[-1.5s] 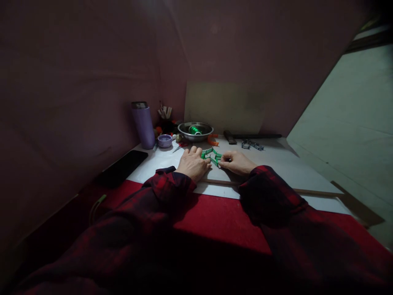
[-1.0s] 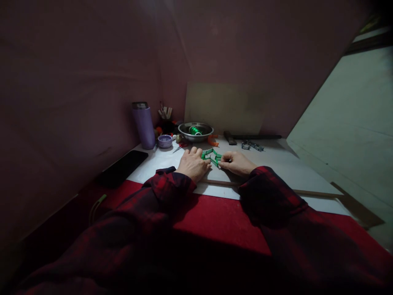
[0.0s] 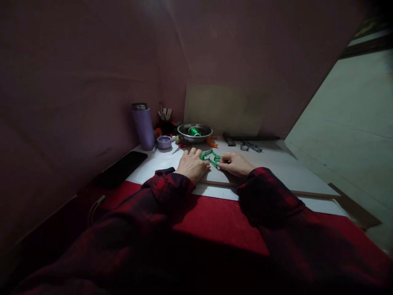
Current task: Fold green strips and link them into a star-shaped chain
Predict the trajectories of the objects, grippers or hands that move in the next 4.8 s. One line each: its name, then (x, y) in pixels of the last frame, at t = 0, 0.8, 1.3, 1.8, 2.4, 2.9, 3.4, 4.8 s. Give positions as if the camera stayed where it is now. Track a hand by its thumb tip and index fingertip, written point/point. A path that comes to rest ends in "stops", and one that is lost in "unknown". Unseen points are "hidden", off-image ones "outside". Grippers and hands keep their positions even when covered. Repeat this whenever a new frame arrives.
left hand: (210, 167)/(206, 167) (194, 157)/(197, 155) (202, 162)/(197, 160) unknown

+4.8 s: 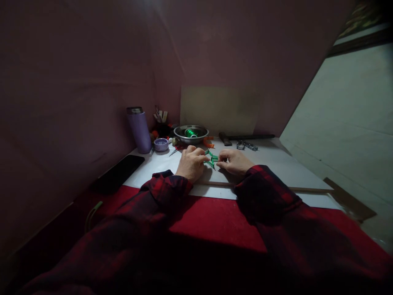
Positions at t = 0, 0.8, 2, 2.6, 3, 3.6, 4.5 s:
left hand: (202, 161)/(210, 162) (206, 164)/(213, 163) (200, 158)/(206, 155) (204, 161)/(212, 159) (205, 161)/(212, 160) (207, 160)/(212, 160) (208, 158)/(214, 156)
right hand: (217, 163)/(221, 166) (219, 153)/(217, 156) (212, 156)/(212, 159) (220, 158)/(218, 162) (219, 158)/(218, 161) (218, 158)/(215, 161) (225, 151)/(221, 153)

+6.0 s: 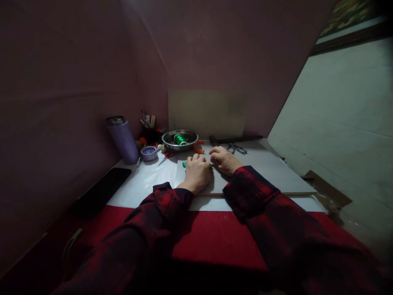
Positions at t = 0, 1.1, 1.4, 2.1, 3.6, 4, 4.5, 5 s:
left hand: (209, 167)/(210, 168) (209, 167)/(212, 167) (208, 159)/(216, 161) (204, 154)/(206, 155) (201, 159)/(202, 158) (196, 158)/(201, 158) (195, 160)/(198, 162) (195, 162)/(198, 165)
right hand: (214, 159)/(212, 164) (216, 163)/(215, 165) (212, 157)/(212, 159) (205, 146)/(206, 149) (209, 164)/(206, 165) stops

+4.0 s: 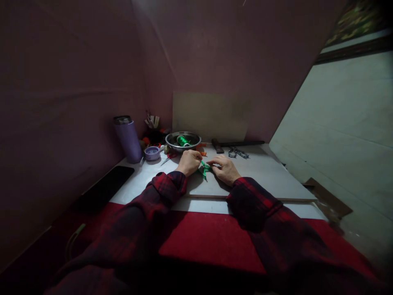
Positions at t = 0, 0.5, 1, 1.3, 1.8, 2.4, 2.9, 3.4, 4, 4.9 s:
left hand: (199, 160)/(203, 160) (197, 162)/(200, 164) (197, 164)/(200, 167) (199, 164)/(204, 167) (202, 164)/(207, 167) (205, 165)/(208, 165) (207, 161)/(207, 161) (197, 163)/(201, 164) stops

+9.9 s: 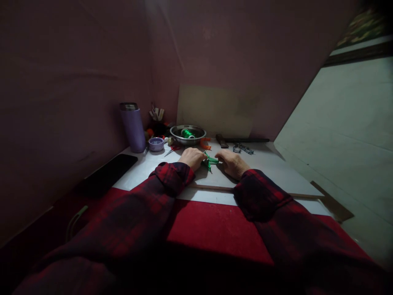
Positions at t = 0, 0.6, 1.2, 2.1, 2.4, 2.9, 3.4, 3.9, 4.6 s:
right hand: (222, 162)/(215, 161) (220, 158)/(219, 153) (219, 158)/(219, 154) (221, 159)/(219, 157) (222, 159)/(219, 162) (223, 162)/(220, 163) (225, 162)/(220, 164) (222, 157)/(218, 157) (219, 158)/(217, 158)

